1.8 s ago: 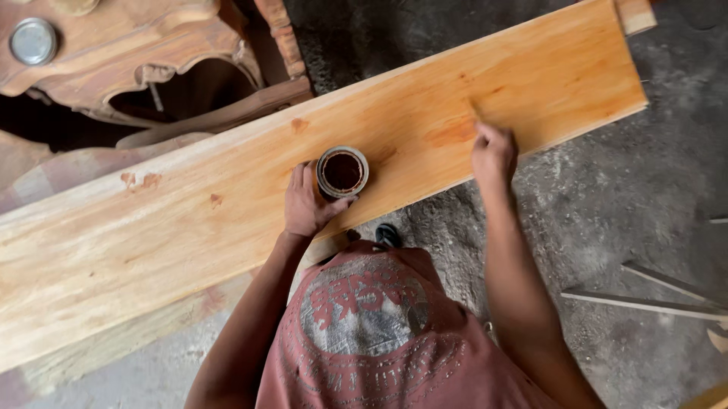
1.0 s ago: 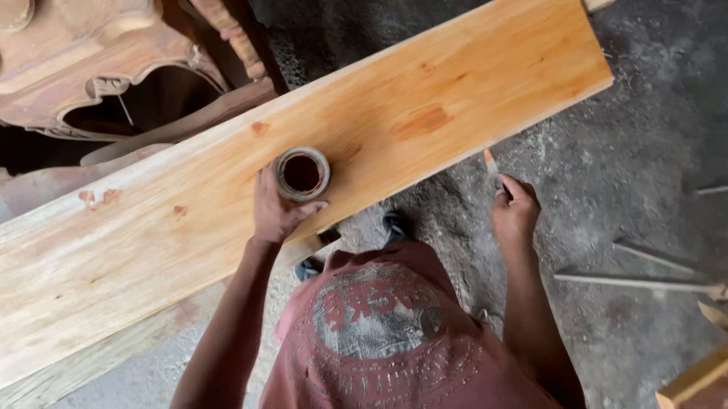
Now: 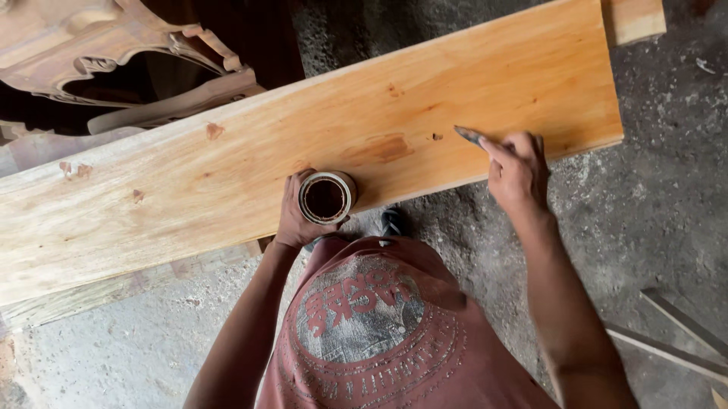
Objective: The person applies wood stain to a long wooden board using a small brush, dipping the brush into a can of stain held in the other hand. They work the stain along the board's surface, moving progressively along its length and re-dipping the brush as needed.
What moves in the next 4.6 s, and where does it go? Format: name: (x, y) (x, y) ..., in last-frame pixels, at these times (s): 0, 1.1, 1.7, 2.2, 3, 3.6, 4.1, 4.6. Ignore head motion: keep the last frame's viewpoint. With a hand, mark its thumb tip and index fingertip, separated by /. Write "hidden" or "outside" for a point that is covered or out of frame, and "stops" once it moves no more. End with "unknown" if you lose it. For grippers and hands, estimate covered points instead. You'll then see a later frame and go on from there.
small knife-like stain applicator: (473, 137) (429, 155) (419, 155) (454, 141) (436, 145) (486, 135) (485, 138) (534, 91)
right hand: (494, 155)/(482, 141) (438, 180)/(444, 161) (435, 175)/(437, 158) (459, 166)/(461, 148) (450, 170)/(450, 150) (483, 160)/(488, 141) (487, 169)/(490, 139) (539, 116)/(539, 100)

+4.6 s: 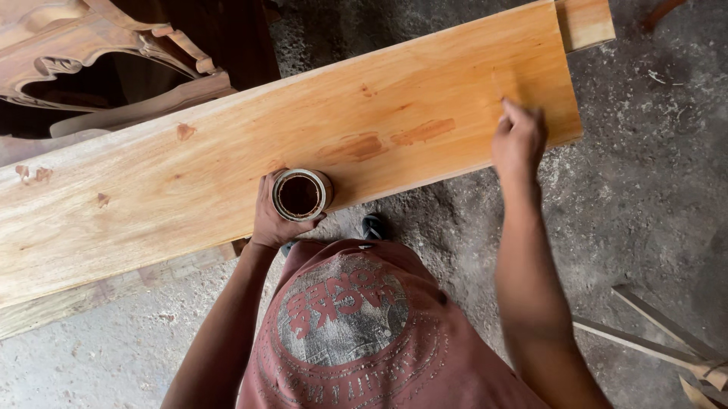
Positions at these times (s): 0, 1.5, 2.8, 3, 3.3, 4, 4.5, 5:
small knife-like stain applicator: (500, 93) (470, 58) (479, 35) (442, 52) (455, 51) (511, 24) (423, 144) (538, 176)
right hand: (506, 116)/(506, 102) (491, 78)/(486, 65) (491, 45)/(497, 32) (456, 70)/(450, 54) (466, 69)/(461, 56) (518, 39)/(524, 22) (436, 162)/(429, 147) (537, 189)/(539, 177)

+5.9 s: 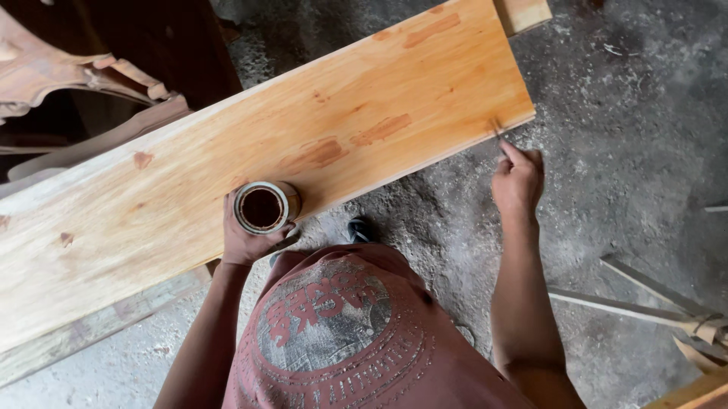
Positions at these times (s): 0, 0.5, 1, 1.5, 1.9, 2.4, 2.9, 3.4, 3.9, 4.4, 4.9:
open yellow tin of wood stain: (265, 207) (271, 220) (191, 337) outside outside outside outside outside outside outside outside
small knife-like stain applicator: (498, 136) (341, 205) (298, 197) (168, 301) (58, 357) outside outside outside outside outside outside
left hand: (293, 226)/(261, 191) (290, 240)/(246, 204) (218, 332)/(171, 336) outside outside outside outside outside outside outside outside
right hand: (500, 161)/(498, 147) (360, 214)/(351, 203) (314, 201)/(305, 192) (182, 299)/(168, 294) (75, 347)/(60, 348) outside outside outside outside outside outside

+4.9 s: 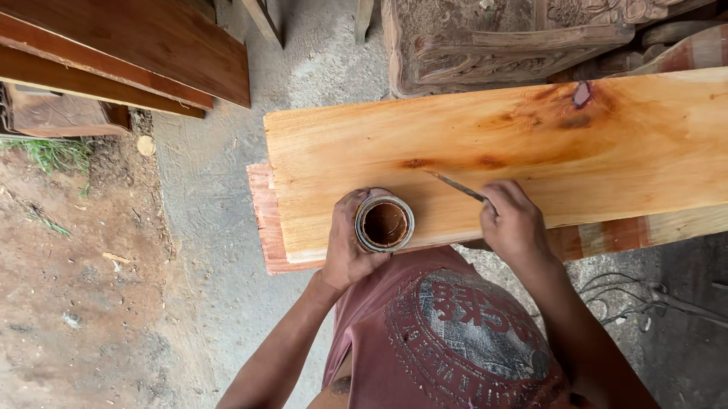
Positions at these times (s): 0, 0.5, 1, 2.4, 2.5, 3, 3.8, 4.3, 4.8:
open yellow tin of wood stain: (384, 223) (386, 221) (386, 218) (377, 213) stops
small knife-like stain applicator: (462, 189) (448, 168) (432, 181) (422, 171) (425, 174) (419, 174) (429, 171) (423, 164) (424, 161)
left hand: (395, 249)/(363, 194) (391, 246)/(363, 192) (392, 247)/(363, 191) (381, 240)/(355, 187) (380, 239)/(354, 186) (378, 240)/(352, 188) (374, 242)/(349, 189) (378, 239)/(350, 189) (383, 242)/(353, 188)
right hand: (488, 201)/(482, 186) (472, 185)/(459, 170) (455, 192)/(444, 177) (444, 190)/(432, 174) (444, 189)/(432, 175) (441, 188)/(432, 171) (447, 192)/(438, 174) (445, 180)/(433, 166) (446, 181)/(435, 163)

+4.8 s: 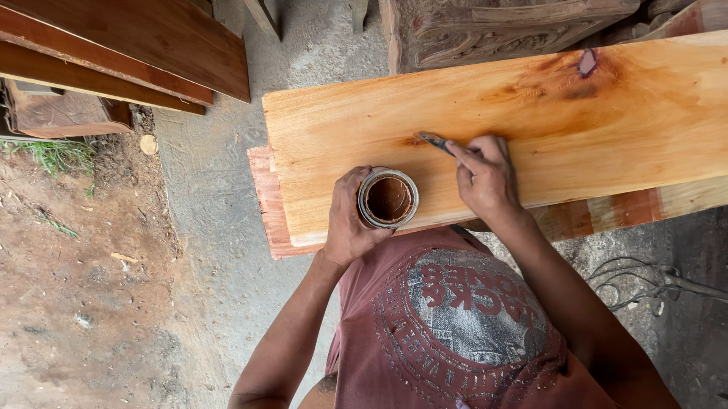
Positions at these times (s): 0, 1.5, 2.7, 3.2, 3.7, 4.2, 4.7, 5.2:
open yellow tin of wood stain: (388, 198) (413, 202) (401, 207) (400, 206) (402, 206) (399, 208) stops
small knife-like stain applicator: (438, 142) (446, 210) (462, 146) (458, 151) (464, 142) (491, 146) (488, 150) (509, 143)
left hand: (398, 227)/(366, 171) (413, 222)/(392, 177) (410, 235)/(384, 175) stops
right hand: (462, 161)/(450, 143) (474, 213)/(463, 199) (484, 163)/(471, 145) (477, 168)/(466, 151) (481, 164)/(470, 148) (513, 169)/(502, 148) (498, 175)/(491, 153) (513, 168)/(513, 147)

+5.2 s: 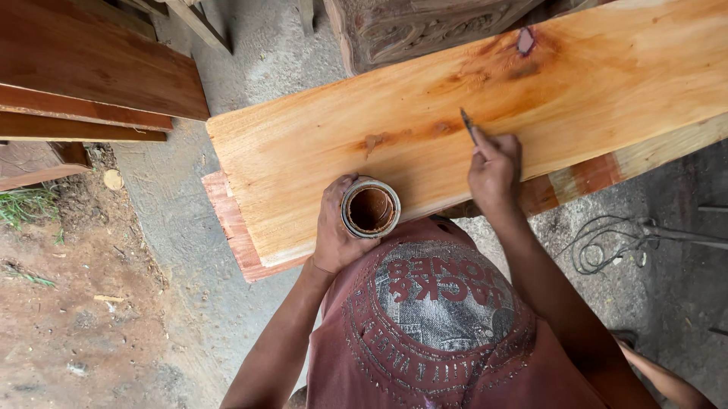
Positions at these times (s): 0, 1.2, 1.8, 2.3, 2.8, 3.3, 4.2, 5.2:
open yellow tin of wood stain: (370, 208) (368, 207) (372, 208) (389, 199) (382, 200) (388, 200) (378, 198) (384, 194)
small knife-like stain applicator: (470, 126) (416, 173) (455, 167) (395, 198) (430, 196) (498, 139) (473, 109) (487, 119)
left hand: (385, 232)/(350, 180) (384, 229)/(349, 179) (387, 233)/(349, 176) (394, 234)/(378, 166) (394, 228)/(366, 168) (399, 228)/(378, 170) (387, 224)/(365, 167) (391, 219)/(370, 163)
right hand: (477, 150)/(474, 130) (442, 187)/(430, 171) (486, 188)/(470, 169) (413, 215)/(406, 199) (461, 195)/(460, 186) (512, 156)/(506, 135) (487, 130)/(481, 110) (505, 137)/(495, 119)

